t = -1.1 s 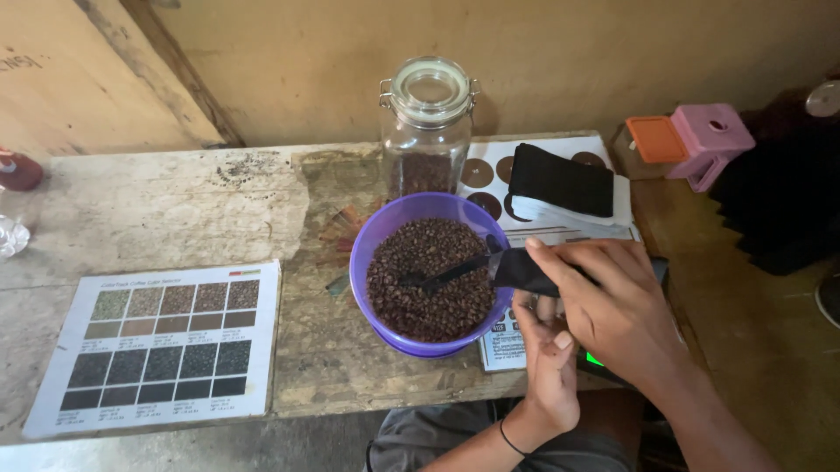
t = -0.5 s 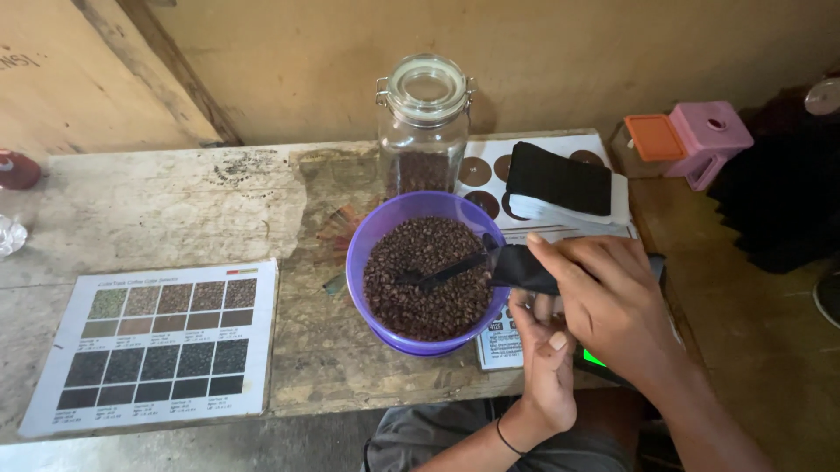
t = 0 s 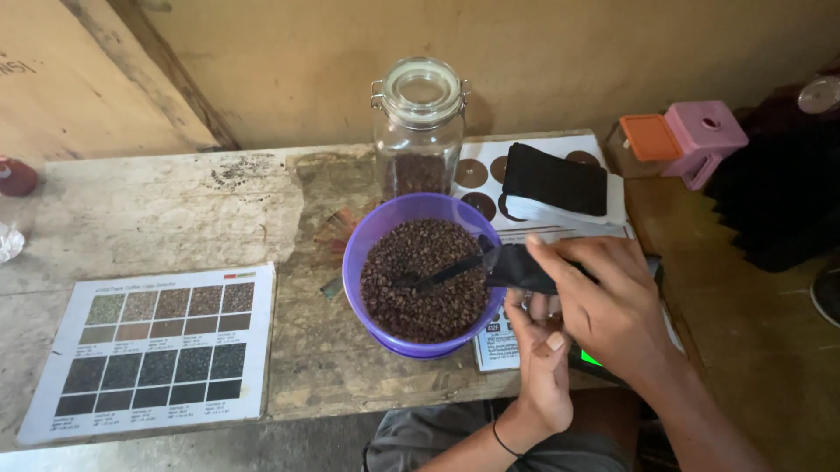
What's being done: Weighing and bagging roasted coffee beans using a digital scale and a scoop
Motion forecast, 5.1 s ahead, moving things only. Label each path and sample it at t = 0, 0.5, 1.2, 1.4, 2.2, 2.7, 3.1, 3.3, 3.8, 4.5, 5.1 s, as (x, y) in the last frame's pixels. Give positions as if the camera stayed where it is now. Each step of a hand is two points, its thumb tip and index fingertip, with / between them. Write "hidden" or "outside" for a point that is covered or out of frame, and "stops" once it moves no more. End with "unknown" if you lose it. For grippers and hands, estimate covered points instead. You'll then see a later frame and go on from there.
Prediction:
black coffee pouch: (525, 269) (568, 258) (683, 261) (687, 262) (671, 258) (671, 258) (671, 258) (669, 278) (553, 264) (511, 264) (510, 263)
left hand: (558, 331)/(532, 287) (586, 324)/(532, 267) (661, 247)/(689, 224) (667, 245)/(688, 230) (592, 242)/(608, 221) (582, 243)/(598, 224) (618, 265)/(614, 220) (675, 292)/(654, 227) (574, 321)/(537, 269) (545, 335)/(506, 261) (547, 332)/(510, 263)
right hand: (563, 261)/(531, 242) (599, 253)/(588, 220) (728, 264)/(724, 261) (725, 268)/(725, 262) (724, 278)/(719, 267) (718, 278)/(715, 272) (736, 284)/(753, 262) (718, 275)/(731, 247) (600, 274)/(599, 237) (556, 262)/(526, 240) (551, 256)/(519, 239)

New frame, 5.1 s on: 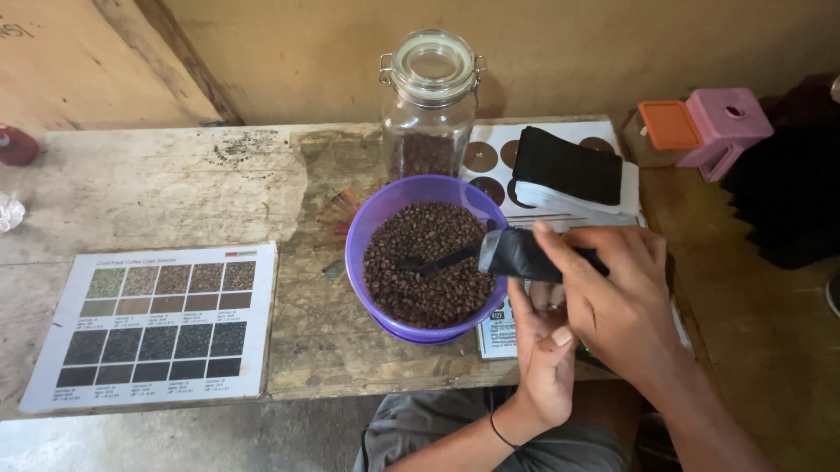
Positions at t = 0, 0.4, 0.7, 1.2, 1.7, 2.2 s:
black coffee pouch: (525, 256) (527, 254) (531, 252) (531, 251) (557, 252) (681, 254)
left hand: (563, 330)/(524, 255) (566, 329)/(520, 255) (565, 328)/(518, 255) (568, 327)/(521, 250) (580, 317)/(525, 242) (646, 252)/(676, 223)
right hand: (572, 250)/(539, 231) (574, 248)/(546, 227) (576, 256)/(588, 210) (578, 250)/(550, 227) (604, 253)/(602, 214) (723, 258)/(726, 258)

